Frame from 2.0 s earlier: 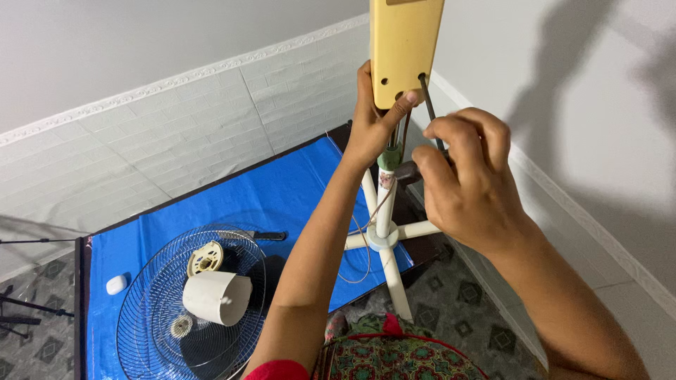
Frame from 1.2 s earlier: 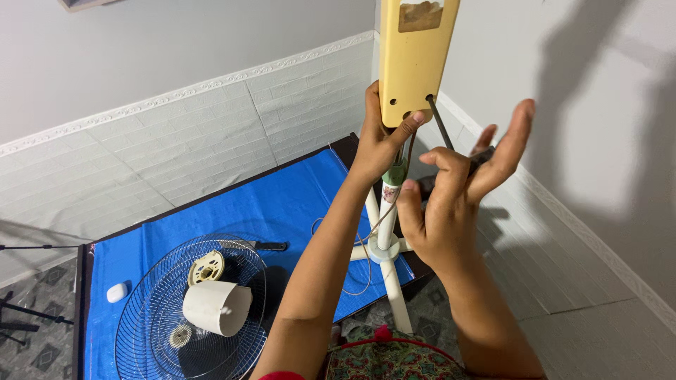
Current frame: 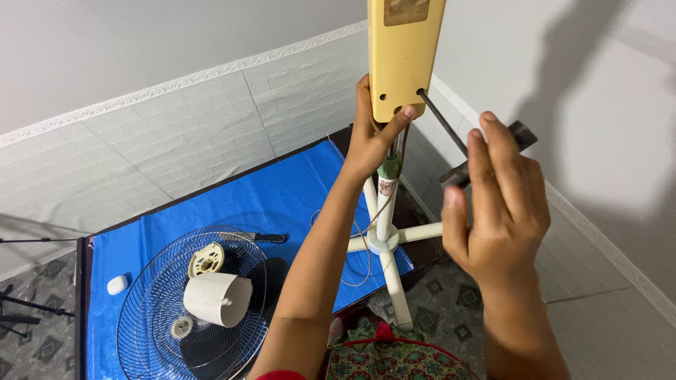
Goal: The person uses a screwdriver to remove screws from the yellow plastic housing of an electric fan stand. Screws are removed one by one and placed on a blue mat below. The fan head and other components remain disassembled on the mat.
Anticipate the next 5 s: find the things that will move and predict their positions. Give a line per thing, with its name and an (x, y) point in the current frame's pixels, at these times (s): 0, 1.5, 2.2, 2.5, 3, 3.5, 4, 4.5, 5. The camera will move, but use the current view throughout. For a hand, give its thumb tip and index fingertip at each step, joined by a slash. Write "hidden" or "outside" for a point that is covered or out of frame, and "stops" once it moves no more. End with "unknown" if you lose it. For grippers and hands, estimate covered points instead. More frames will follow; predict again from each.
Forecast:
T-handle screwdriver: (468, 154) (496, 147) (466, 140) (467, 137) (476, 130) (465, 133) (470, 129) (470, 159) (474, 148)
left hand: (414, 109)/(385, 75) (419, 101)/(390, 65) stops
right hand: (461, 178)/(476, 135) (470, 169)/(477, 153) (466, 158)/(465, 140) (483, 162)/(471, 141) (489, 143)/(497, 124) (468, 167)/(465, 139) (470, 145)/(457, 139) (442, 160)/(441, 169) (474, 155)/(452, 146)

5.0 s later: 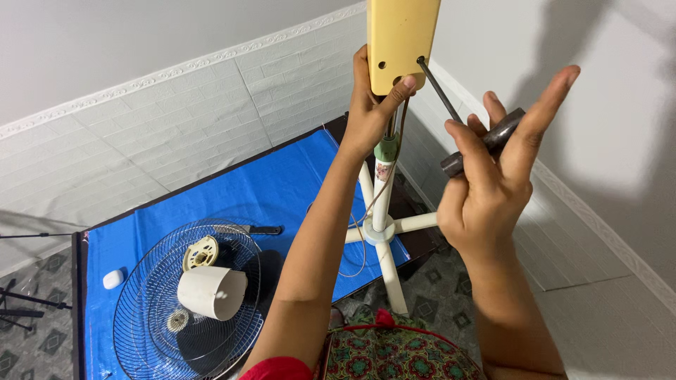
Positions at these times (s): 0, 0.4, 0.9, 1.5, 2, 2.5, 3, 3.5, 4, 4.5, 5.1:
T-handle screwdriver: (469, 135) (482, 130) (520, 167) (409, 144) (412, 148) (405, 151) (486, 184) (509, 159) (476, 147) (477, 138) (459, 130)
left hand: (413, 80)/(385, 45) (414, 81)/(385, 46) (416, 83)/(383, 46) (411, 83)/(377, 46) (417, 91)/(437, 57) (416, 75)/(363, 35) (411, 81)/(374, 38) stops
right hand: (469, 143)/(445, 133) (486, 134)/(489, 102) (511, 141)/(509, 129) (389, 138)/(394, 124) (392, 135)/(398, 120) (390, 139)/(394, 134) (494, 170)/(487, 171) (490, 144)/(496, 125) (455, 129)/(456, 116) (459, 130)/(480, 120) (448, 131)/(460, 111)

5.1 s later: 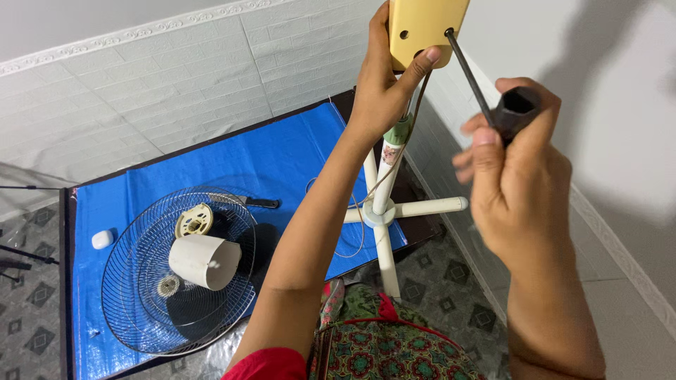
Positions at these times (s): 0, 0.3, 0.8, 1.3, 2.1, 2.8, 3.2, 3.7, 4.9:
T-handle screwdriver: (496, 118) (503, 101) (504, 100) (502, 99) (506, 98) (501, 114) (522, 130) (511, 168) (449, 70)
fan stand with yellow housing: (396, 133) (395, 134) (399, 132) (399, 133) (401, 134) (404, 133) (403, 131) (414, 131) (420, 130)
left hand: (436, 56)/(397, 2) (437, 59)/(396, 5) (443, 58)/(403, 2) (442, 59)/(402, 3) (444, 61)/(406, 5) (447, 51)/(403, 3) (445, 43)/(400, 2) (455, 46)/outside (447, 45)/(456, 22)
right hand: (484, 118)/(499, 95) (489, 129)/(531, 97) (477, 132)/(506, 102) (520, 121)/(533, 90) (518, 124)/(520, 129) (481, 147)/(483, 147) (530, 144)/(520, 136) (508, 162)/(507, 158) (417, 58)/(411, 48)

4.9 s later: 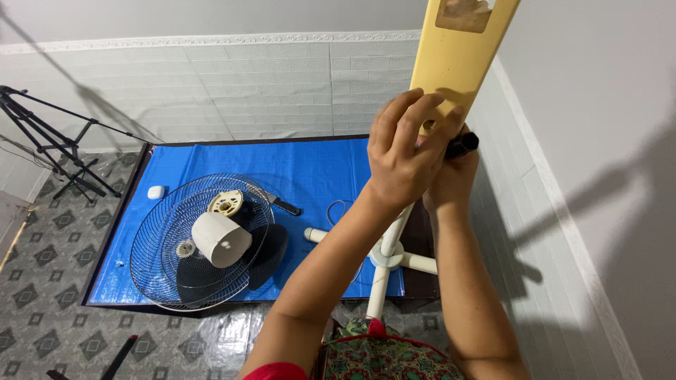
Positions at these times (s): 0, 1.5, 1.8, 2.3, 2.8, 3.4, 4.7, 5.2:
T-handle screwdriver: (463, 144) (447, 151) (448, 151) (446, 152) (448, 154) (455, 160) (478, 192) (464, 235)
fan stand with yellow housing: (414, 190) (409, 183) (409, 183) (407, 185) (398, 182) (395, 168) (412, 193) (404, 183)
small metal screw: hidden hidden (446, 115) (444, 116) (371, 125) hidden hidden (274, 170)
left hand: (455, 121)/(462, 104) (435, 133)/(445, 109) (436, 128)/(441, 107) (434, 131)/(434, 117) (364, 129)/(370, 116) (304, 172)/(303, 176) (464, 146)/(452, 69) (445, 127)/(428, 63)
right hand: (433, 125)/(433, 113) (412, 140)/(419, 143) (412, 140)/(418, 141) (412, 139)/(416, 142) (408, 139)/(414, 133) (424, 140)/(444, 129) (473, 172)/(462, 172) (455, 208)/(470, 186)

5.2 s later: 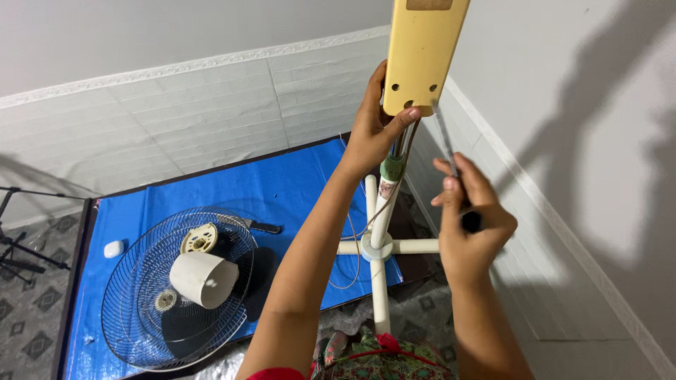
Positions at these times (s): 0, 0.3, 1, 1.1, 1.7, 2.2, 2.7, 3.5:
T-handle screwdriver: (462, 195) (422, 186) (412, 155) (414, 153) (435, 139) (414, 164) (419, 151) (410, 132)
left hand: (419, 111)/(391, 59) (420, 116)/(396, 64) (423, 115)/(398, 68) (424, 115)/(397, 68) (430, 115)/(404, 73) (431, 108)/(427, 100) (429, 110)/(422, 102) (426, 104)/(420, 101)
right hand: (449, 174)/(457, 153) (415, 167)/(423, 148) (403, 151)/(405, 143) (405, 148)/(406, 144) (413, 135)/(408, 133) (410, 147)/(414, 135) (409, 145)/(408, 130) (405, 137)/(411, 137)

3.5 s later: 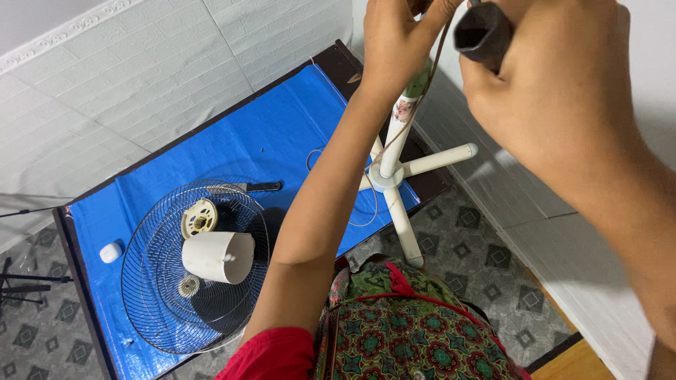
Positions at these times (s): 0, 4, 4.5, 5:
T-handle screwdriver: (482, 32) (464, 75) (458, 75) (452, 76)
right hand: (473, 41)/(485, 38) (476, 71)/(490, 73) unknown

